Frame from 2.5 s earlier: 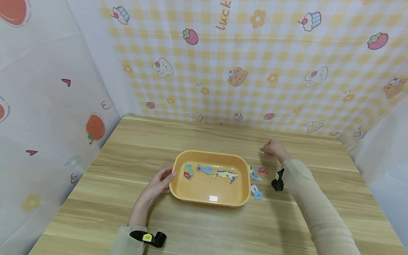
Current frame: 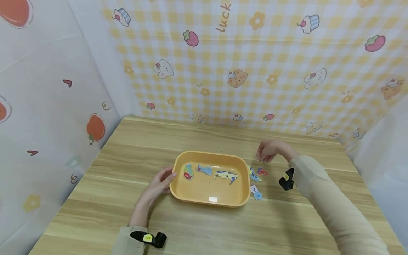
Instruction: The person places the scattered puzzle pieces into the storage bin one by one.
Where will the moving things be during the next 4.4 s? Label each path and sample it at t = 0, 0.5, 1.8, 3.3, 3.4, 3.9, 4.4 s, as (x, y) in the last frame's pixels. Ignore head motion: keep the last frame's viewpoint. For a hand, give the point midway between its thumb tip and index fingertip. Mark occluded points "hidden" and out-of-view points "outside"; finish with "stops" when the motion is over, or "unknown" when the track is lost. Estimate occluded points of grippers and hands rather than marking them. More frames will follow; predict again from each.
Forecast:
tiny orange and white puzzle piece: (259, 159) (252, 160) (215, 174) (199, 175) stops
right hand: (258, 160) (251, 160) (214, 173) (197, 174) (197, 173) (210, 162) (229, 154)

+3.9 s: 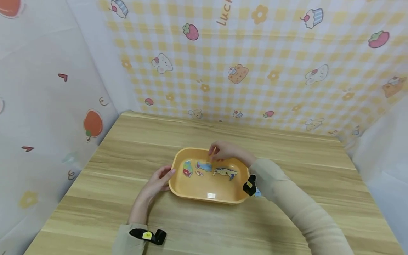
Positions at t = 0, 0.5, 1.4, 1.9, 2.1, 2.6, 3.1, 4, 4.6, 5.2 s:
right hand: (209, 159) (228, 151) (261, 163) (259, 168) (259, 168) (260, 169) (260, 168) (263, 168) (269, 169) (261, 165)

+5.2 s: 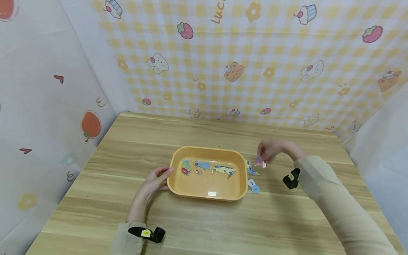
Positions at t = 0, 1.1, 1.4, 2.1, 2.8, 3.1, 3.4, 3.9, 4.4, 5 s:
red and purple puzzle piece: (260, 163) (234, 159) (224, 163) (205, 170) (186, 179) (184, 181) stops
right hand: (258, 162) (231, 158) (221, 162) (202, 171) (184, 177) (181, 178) (181, 174) (197, 163) (221, 153) (239, 149)

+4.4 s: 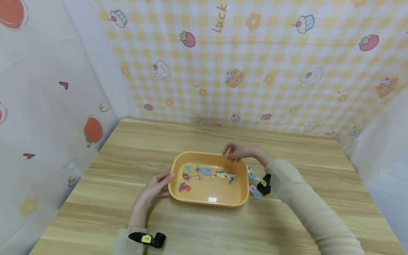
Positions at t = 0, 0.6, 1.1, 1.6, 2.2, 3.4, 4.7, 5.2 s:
large blue and yellow puzzle piece: (252, 175) (252, 175) (252, 175) (252, 175) (253, 174) (254, 168) (240, 158) (226, 164)
right hand: (222, 158) (240, 154) (248, 160) (249, 165) (248, 173) (251, 167) (237, 154) (222, 160)

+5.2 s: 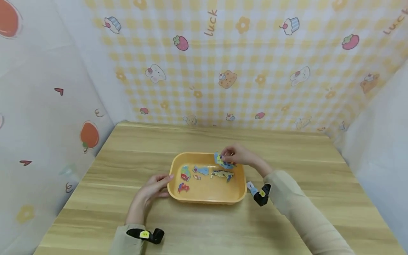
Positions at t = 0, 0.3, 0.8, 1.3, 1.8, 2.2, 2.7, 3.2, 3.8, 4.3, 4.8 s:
large blue and yellow puzzle piece: (223, 161) (221, 165) (213, 173) (205, 181) (202, 184) stops
right hand: (219, 159) (217, 161) (208, 171) (202, 179) (198, 181) (198, 181) (203, 172) (224, 158) (245, 166) (247, 181) (247, 188)

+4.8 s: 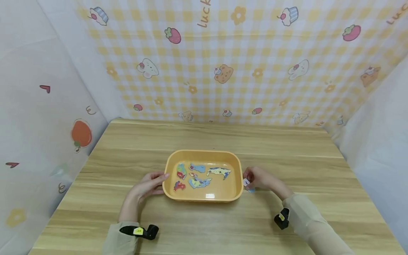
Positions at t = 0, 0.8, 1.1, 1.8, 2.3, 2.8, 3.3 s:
white and light blue puzzle piece: (248, 185) (251, 169) (249, 158) (233, 157) (221, 173) (220, 185) (220, 187)
right hand: (244, 185) (247, 169) (246, 157) (230, 157) (218, 175) (219, 184) (220, 187)

